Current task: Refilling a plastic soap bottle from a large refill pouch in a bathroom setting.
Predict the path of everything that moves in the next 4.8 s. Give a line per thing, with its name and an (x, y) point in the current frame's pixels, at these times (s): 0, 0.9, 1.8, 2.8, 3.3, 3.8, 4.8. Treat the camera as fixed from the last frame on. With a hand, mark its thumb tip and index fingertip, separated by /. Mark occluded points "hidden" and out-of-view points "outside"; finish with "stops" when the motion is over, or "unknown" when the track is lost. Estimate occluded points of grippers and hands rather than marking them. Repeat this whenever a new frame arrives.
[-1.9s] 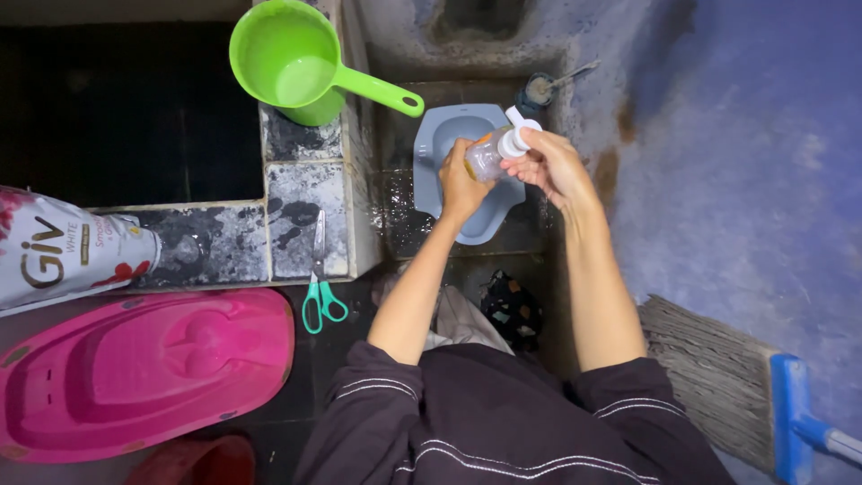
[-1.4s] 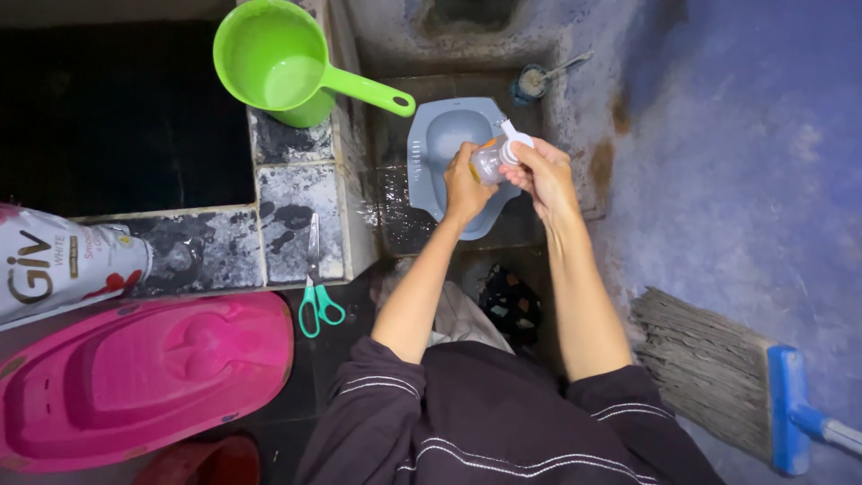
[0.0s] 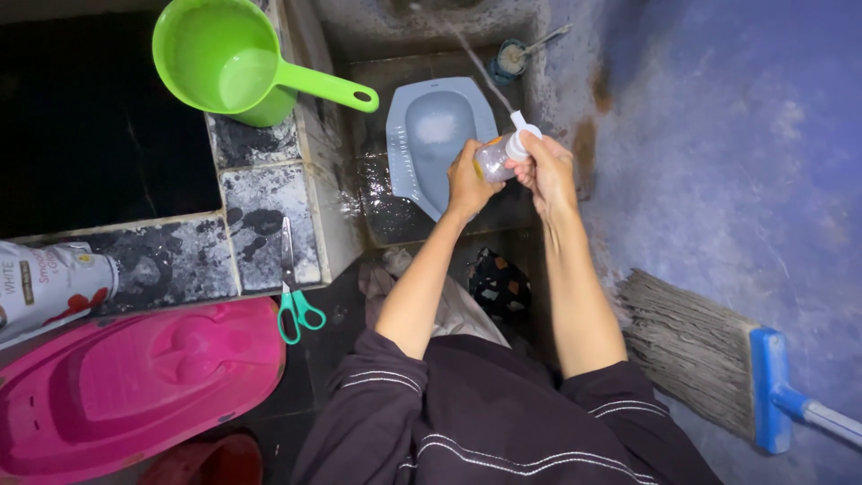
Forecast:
clear plastic soap bottle with pink label: (492, 163) (489, 164) (486, 160) (488, 162) (459, 172) (485, 159) (503, 169)
white pump dispenser with tube: (520, 144) (517, 143) (517, 139) (515, 140) (630, 90) (561, 134) (549, 115)
left hand: (504, 183)/(484, 151) (501, 184)/(480, 153) (495, 184)/(475, 149) (500, 185)/(478, 153) (472, 162)/(440, 144) (443, 135)/(441, 143) (465, 151)/(483, 170)
right hand: (527, 131)/(515, 140) (525, 127)/(512, 141) (533, 122)/(511, 140) (525, 125)/(511, 138) (726, 78)/(639, 77) (566, 144)/(564, 127) (567, 128)/(564, 104)

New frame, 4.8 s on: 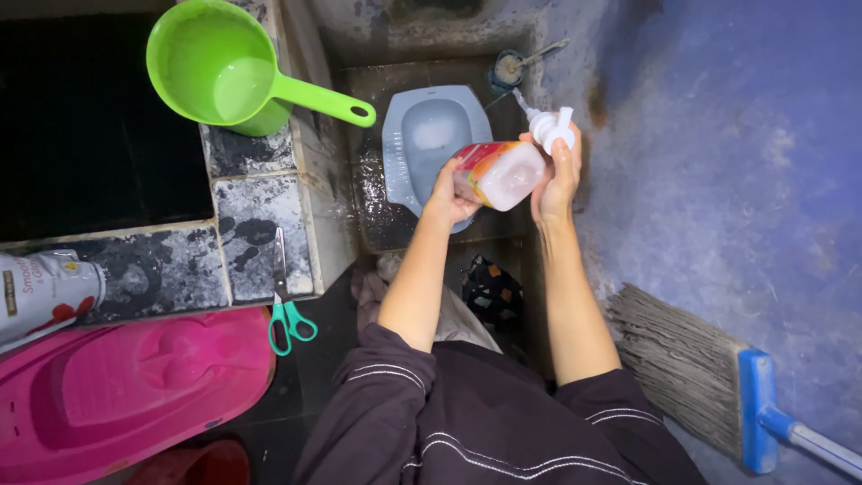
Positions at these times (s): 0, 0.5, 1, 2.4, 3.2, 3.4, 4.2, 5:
clear plastic soap bottle with pink label: (496, 174) (462, 165) (423, 156) (358, 234) (274, 270) (270, 271) (259, 248) (239, 228)
white pump dispenser with tube: (544, 123) (527, 121) (506, 119) (355, 166) (251, 190) (237, 199) stops
green plastic water dipper: (222, 69) (222, 69) (222, 69) (222, 69) (222, 69) (222, 69) (167, 86) (235, 99)
left hand: (458, 155)/(476, 174) (445, 149)/(464, 156) (414, 152)/(445, 161) (338, 232)/(306, 195) (234, 272)/(219, 243) (226, 272)/(211, 241) (219, 245)/(202, 217) (204, 223)/(187, 203)
right hand: (562, 137)/(559, 112) (548, 127)/(536, 108) (527, 118)/(510, 109) (344, 176)/(372, 150) (251, 229)/(268, 192) (293, 139)/(291, 112) (255, 119)/(256, 98) (259, 111)/(271, 107)

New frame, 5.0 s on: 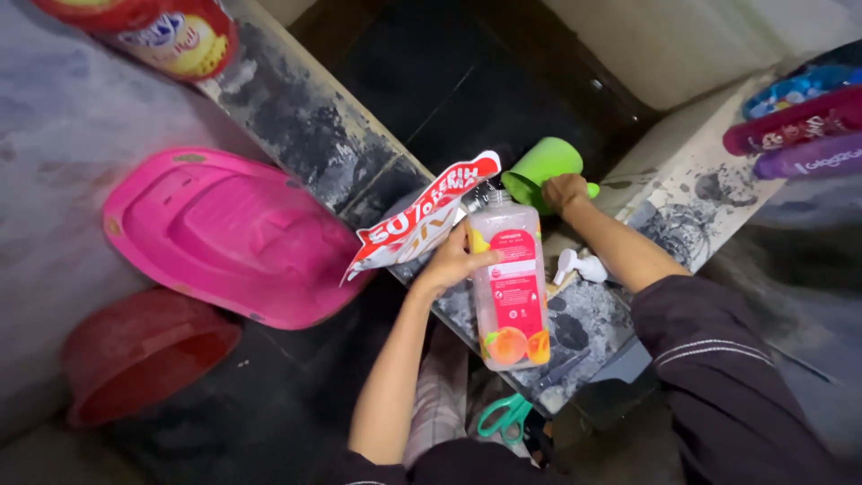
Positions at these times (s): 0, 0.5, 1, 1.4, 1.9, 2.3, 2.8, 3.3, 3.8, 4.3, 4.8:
clear plastic soap bottle with pink label: (509, 283) (509, 282) (514, 272) (627, 356) (670, 402) (667, 396) (660, 391) (665, 398) stops
green plastic water dipper: (545, 171) (521, 192) (562, 123) (824, 254) (833, 434) (854, 477) outside outside outside outside outside
left hand: (501, 259)/(490, 222) (500, 254)/(493, 224) (506, 243)/(494, 211) (621, 349)/(629, 277) (664, 415)/(672, 376) (661, 415)/(659, 378) (643, 403)/(651, 374) (650, 414)/(658, 381) (642, 412)/(650, 379) stops
right hand: (547, 192)/(554, 196) (548, 198)/(547, 199) (599, 196)/(608, 201) (790, 368)/(792, 373) outside outside outside outside outside outside outside

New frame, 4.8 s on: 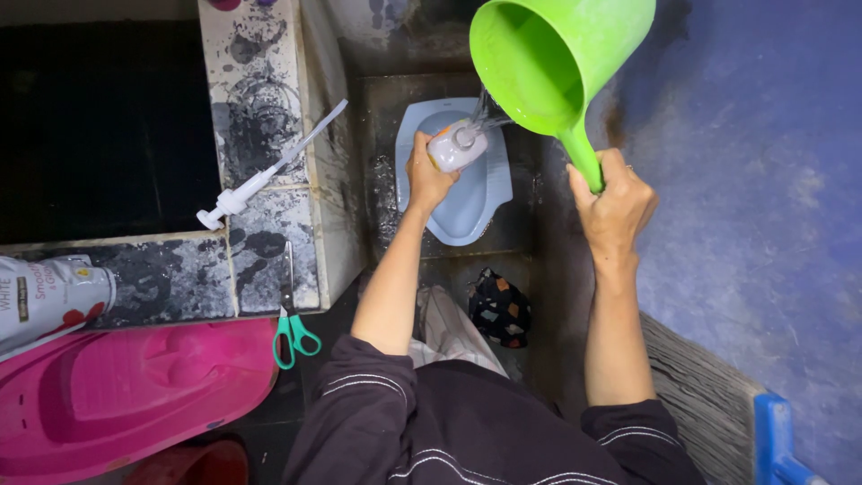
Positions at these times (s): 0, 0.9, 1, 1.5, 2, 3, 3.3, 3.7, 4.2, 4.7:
clear plastic soap bottle with pink label: (457, 145) (457, 146) (458, 144) (392, 154) (245, 202) (135, 210) (138, 205) (145, 187) (298, 146) (435, 114)
green plastic water dipper: (556, 61) (541, 62) (536, 61) (444, 25) (66, 82) (269, 126) (224, 139) (77, 57) outside outside
left hand: (461, 169)/(435, 142) (464, 170)/(436, 142) (464, 169)/(436, 142) (401, 169)/(366, 151) (247, 225)/(204, 194) (152, 236)/(113, 209) (157, 234)/(114, 208) (166, 219)/(114, 190) (306, 179)/(260, 134) (445, 142)/(409, 112)
right hand: (569, 166)/(594, 164) (563, 174)/(581, 182) (561, 175)/(579, 181) (483, 124)/(495, 127) (168, 97)/(172, 84) (281, 120)/(289, 119) (233, 120)/(248, 114) (180, 77)/(184, 66) (315, 22)/(330, 16) (540, 101)/(569, 93)

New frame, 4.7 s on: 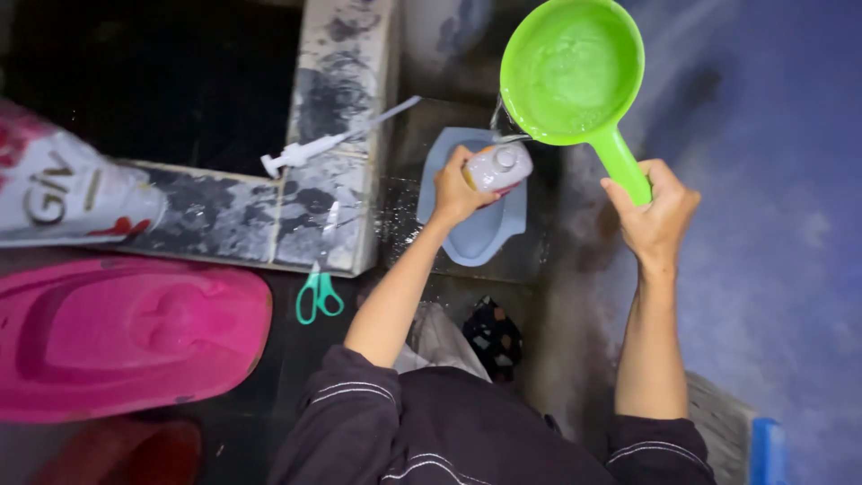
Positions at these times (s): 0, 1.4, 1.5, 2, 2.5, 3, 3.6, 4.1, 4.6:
green plastic water dipper: (572, 74) (626, 121) (626, 122) (630, 122) (632, 121) (634, 119) (634, 117) (632, 115) (625, 112)
left hand: (500, 195)/(474, 164) (507, 201)/(486, 174) stops
right hand: (605, 178)/(630, 176) (645, 214)/(669, 216) (645, 215)/(669, 216) (648, 215)/(672, 217) (647, 216)/(673, 218) (651, 214)/(677, 218) (649, 213)/(675, 219) (647, 212)/(673, 217) (642, 214)/(664, 223)

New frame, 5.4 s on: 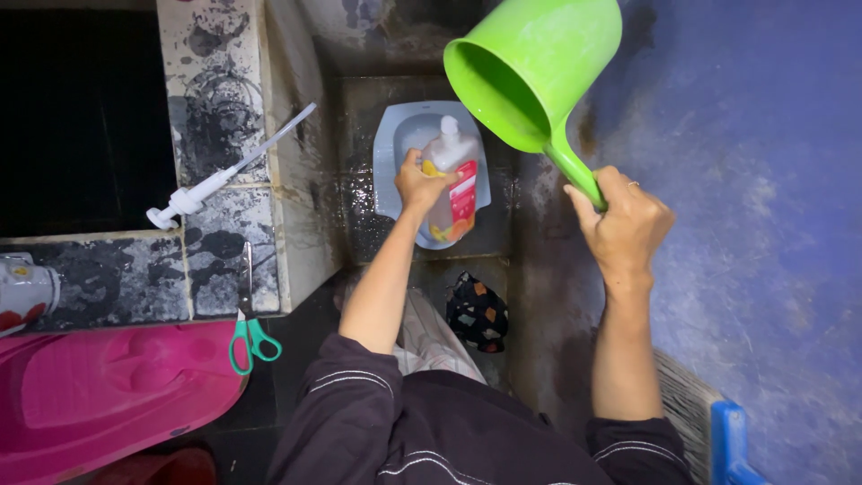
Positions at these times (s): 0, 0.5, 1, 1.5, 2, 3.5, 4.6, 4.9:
clear plastic soap bottle with pink label: (451, 185) (455, 201) (453, 215) (407, 193) (400, 180) (465, 164) (471, 172) (470, 172)
green plastic water dipper: (533, 73) (500, 77) (280, 75) (211, 69) (218, 54) stops
left hand: (460, 176)/(428, 158) (444, 174)/(416, 169) (402, 162)/(402, 171) (376, 160)/(373, 165) (359, 149)/(361, 156) (450, 151)/(443, 147) (452, 153)/(453, 153) (451, 154)/(454, 154)
right hand: (569, 186)/(596, 190) (528, 169)/(552, 165) (362, 160)/(365, 139) (290, 115)/(286, 96) (399, 123)/(407, 100) (472, 151)/(473, 140) (482, 150)/(474, 158) (483, 151)/(475, 157)

